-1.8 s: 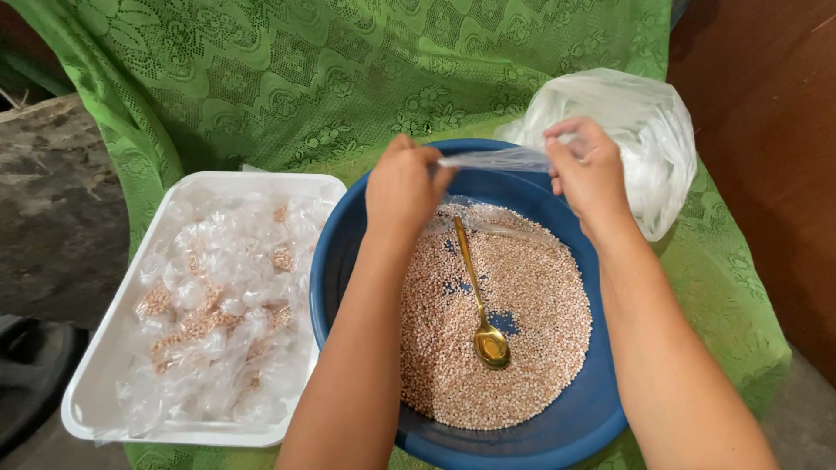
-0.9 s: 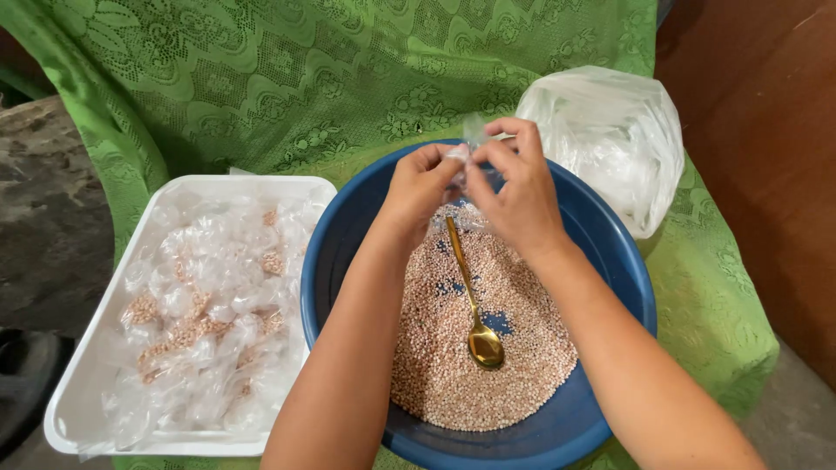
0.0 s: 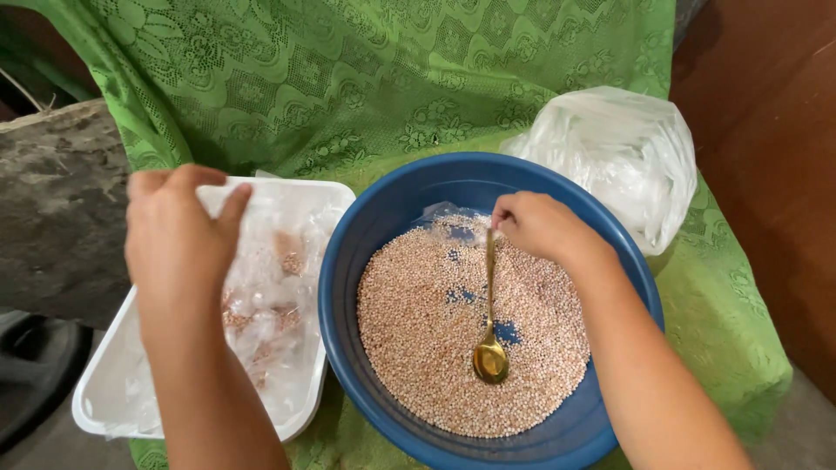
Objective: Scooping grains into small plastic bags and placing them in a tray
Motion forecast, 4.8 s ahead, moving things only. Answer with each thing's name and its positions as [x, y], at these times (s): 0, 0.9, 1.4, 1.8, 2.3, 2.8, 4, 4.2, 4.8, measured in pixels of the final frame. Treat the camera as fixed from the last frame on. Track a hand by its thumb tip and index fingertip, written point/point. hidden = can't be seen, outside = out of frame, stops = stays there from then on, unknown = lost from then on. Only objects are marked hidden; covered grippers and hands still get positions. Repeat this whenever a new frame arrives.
long gold spoon: [490, 313] [490, 313] [490, 313] [490, 313] [490, 313] [490, 313] [490, 313] [483, 320] [533, 288]
small clear plastic bag: [464, 222] [492, 191] [426, 170] [437, 156] [492, 190] [488, 211] [410, 186] [400, 198] [413, 217]
left hand: [261, 198]/[238, 189] [470, 232]/[468, 200] [394, 130]/[425, 135] [352, 137]/[348, 122] [497, 220]/[495, 208] [500, 224]/[494, 219] [363, 108]/[381, 107] [404, 114]/[394, 109] [444, 155]/[441, 170]
right hand: [507, 221]/[496, 231] [490, 185]/[487, 156] [495, 187]/[482, 183] [533, 149]/[535, 149] [507, 188]/[506, 166] [493, 176]/[509, 148] [449, 260]/[448, 240] [451, 269]/[445, 247] [477, 220]/[480, 226]

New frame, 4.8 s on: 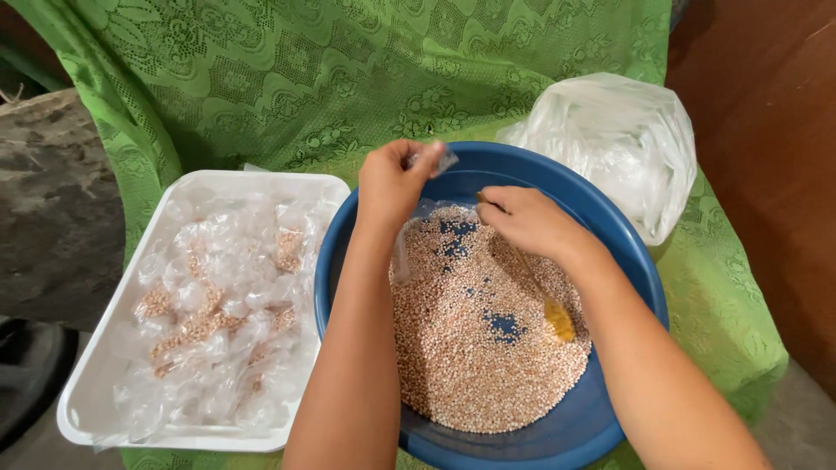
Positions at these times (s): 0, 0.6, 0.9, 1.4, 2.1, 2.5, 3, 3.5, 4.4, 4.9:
long gold spoon: [536, 283] [485, 254] [536, 171] [563, 148] [580, 179] [486, 159] [490, 208] [494, 245] [561, 153] [586, 139]
small clear plastic bag: [408, 209] [410, 232] [413, 234] [426, 252] [432, 241] [439, 239] [460, 229] [428, 225] [427, 242] [434, 231]
left hand: [439, 145]/[435, 160] [434, 163]/[432, 199] [432, 160]/[433, 198] [465, 184]/[463, 192] [464, 189]/[472, 169] [472, 180]/[477, 156] [481, 165]/[492, 163] [427, 125]/[454, 155] [440, 161]/[449, 212] [428, 136]/[463, 178]
right hand: [474, 212]/[476, 218] [504, 167]/[500, 184] [609, 119]/[587, 131] [651, 109]/[626, 120] [631, 110]/[595, 116] [471, 176]/[475, 168] [496, 145]/[493, 134] [495, 169]/[493, 200] [647, 103]/[606, 128] [671, 99]/[628, 119]

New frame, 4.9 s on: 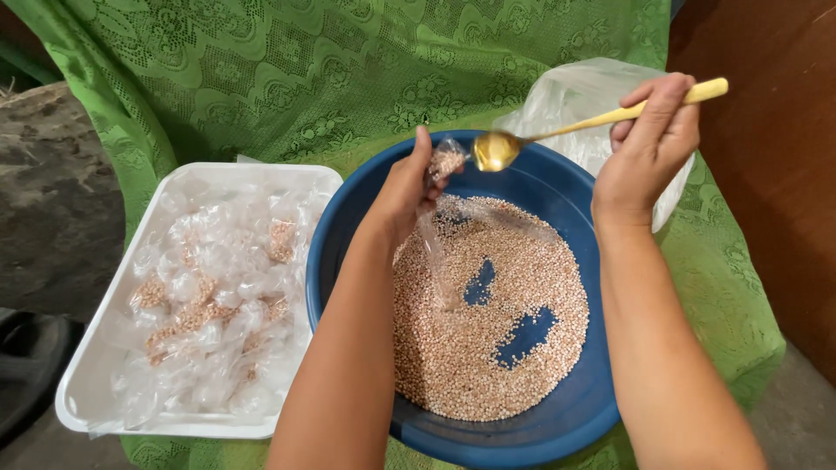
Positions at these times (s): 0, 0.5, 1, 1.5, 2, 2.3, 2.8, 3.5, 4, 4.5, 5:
long gold spoon: [581, 127] [494, 270] [483, 288] stops
small clear plastic bag: [430, 222] [448, 164] [465, 182] [500, 173] [504, 155] [504, 134] [458, 166] [482, 166] [468, 154] [482, 158] [475, 148]
left hand: [422, 126]/[459, 169] [458, 100]/[472, 96] [487, 121]/[491, 102] [521, 196]/[524, 183] [505, 192]/[488, 199] [459, 168]/[449, 178] [449, 128]/[449, 127] [486, 167]/[486, 154] [469, 149]/[474, 149] [494, 167]/[490, 178] [475, 141]/[476, 153]
right hand: [666, 84]/[623, 105] [487, 192]/[500, 213] [475, 145]/[482, 138] [511, 122]/[534, 108] [553, 98]/[574, 98] [581, 88]/[584, 83] [478, 196]/[479, 194] [523, 119]/[515, 122] [463, 174]/[476, 167] [498, 159]/[503, 155] [484, 149]/[487, 149]

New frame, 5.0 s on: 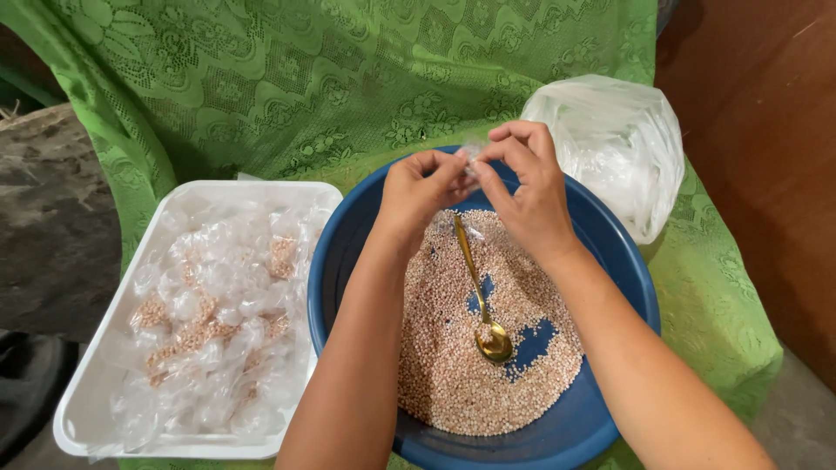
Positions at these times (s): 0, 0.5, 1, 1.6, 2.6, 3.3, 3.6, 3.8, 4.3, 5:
long gold spoon: [478, 295] [478, 295] [478, 295] [478, 295] [478, 295] [478, 295] [478, 295] [478, 295] [493, 294] [473, 247]
small clear plastic bag: [469, 159] [192, 179] hidden hidden hidden hidden hidden hidden hidden hidden
small clear plastic bag: [481, 232] [481, 232] [481, 232] [482, 217] [470, 157] [481, 186] [466, 219] [450, 211] [422, 226] [417, 229]
left hand: [469, 153]/[470, 164] [210, 175]/[195, 193] [262, 259]/[232, 242] [457, 246]/[456, 245] [488, 157]/[465, 156] [429, 216]/[411, 191] [490, 175]/[483, 162] [460, 167]/[459, 176] [431, 139]/[444, 162] [428, 162]/[436, 195]
right hand: [478, 161]/[481, 161] [599, 124]/[606, 112] [591, 147]/[593, 131] [495, 220]/[499, 212] [462, 194]/[470, 173] [524, 137]/[521, 139] [478, 158]/[477, 161] [475, 185]/[476, 199] [451, 251]/[459, 242] [481, 174]/[482, 191]

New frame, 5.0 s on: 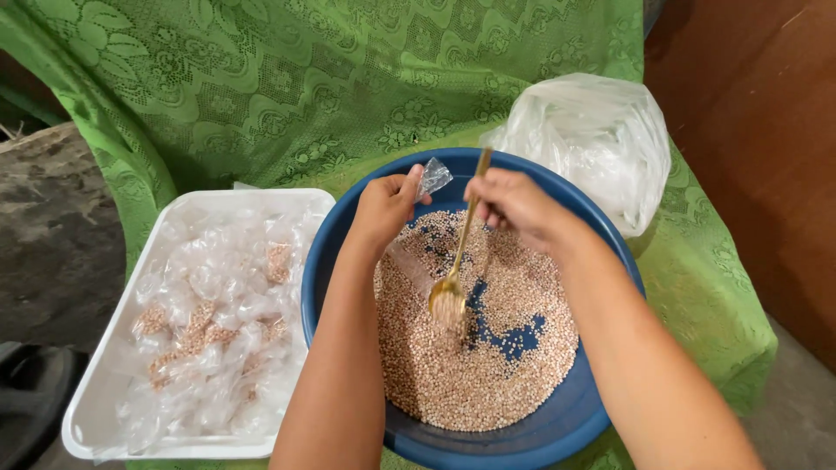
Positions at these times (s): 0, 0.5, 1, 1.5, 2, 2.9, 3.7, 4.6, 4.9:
long gold spoon: [460, 251] [548, 158] [543, 153] [585, 143] [500, 157] [474, 212] [548, 152] [527, 172] [516, 139]
small clear plastic bag: [405, 235] [408, 263] [412, 263] [422, 257] [422, 241] [407, 219] [415, 224] [426, 223] [448, 188]
left hand: [420, 169]/[429, 201] [442, 196]/[443, 228] [447, 192]/[450, 226] [447, 182]/[459, 198] [443, 171]/[447, 201] [424, 158]/[424, 160] [430, 164]/[431, 203] [428, 144]/[456, 178] [443, 154]/[446, 192]
right hand: [472, 179]/[474, 196] [600, 119]/[592, 126] [589, 113]/[579, 126] [647, 109]/[616, 116] [472, 161]/[475, 166] [488, 155]/[476, 187] [609, 108]/[569, 131] [524, 130]/[499, 139] [486, 139]/[493, 153]

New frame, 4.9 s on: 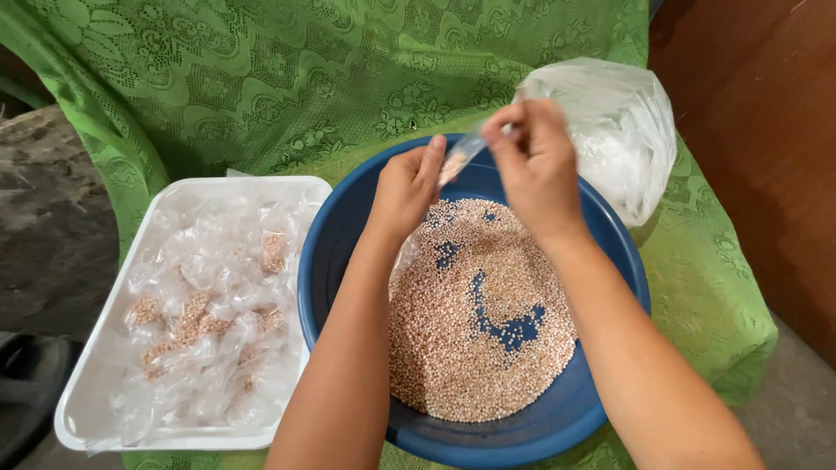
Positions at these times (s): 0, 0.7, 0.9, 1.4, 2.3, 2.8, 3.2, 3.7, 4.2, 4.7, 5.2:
long gold spoon: [519, 124] [518, 179] [485, 212] [470, 204] [564, 128] [559, 125] [539, 157] [452, 249] [547, 141] [560, 126] [569, 117]
small clear plastic bag: [447, 176] [402, 176] [376, 175] [403, 210] [425, 214] [418, 221] [411, 218] [404, 218] [409, 225] [417, 225] [419, 226]
left hand: [442, 141]/[444, 180] [389, 113]/[413, 133] [363, 110]/[385, 132] [414, 142]/[428, 178] [453, 194]/[455, 182] [461, 197]/[459, 185] [427, 174]/[443, 172] [430, 159]/[436, 157] [436, 157]/[445, 186] [443, 169]/[448, 199] [448, 186]/[457, 189]
right hand: [486, 124]/[493, 139] [525, 113]/[494, 132] [493, 148]/[481, 176] [500, 138]/[484, 165] [645, 89]/[603, 105] [630, 87]/[590, 106] [581, 111]/[555, 133] [455, 189]/[452, 213] [614, 96]/[580, 116] [634, 86]/[596, 105] [638, 82]/[600, 98]

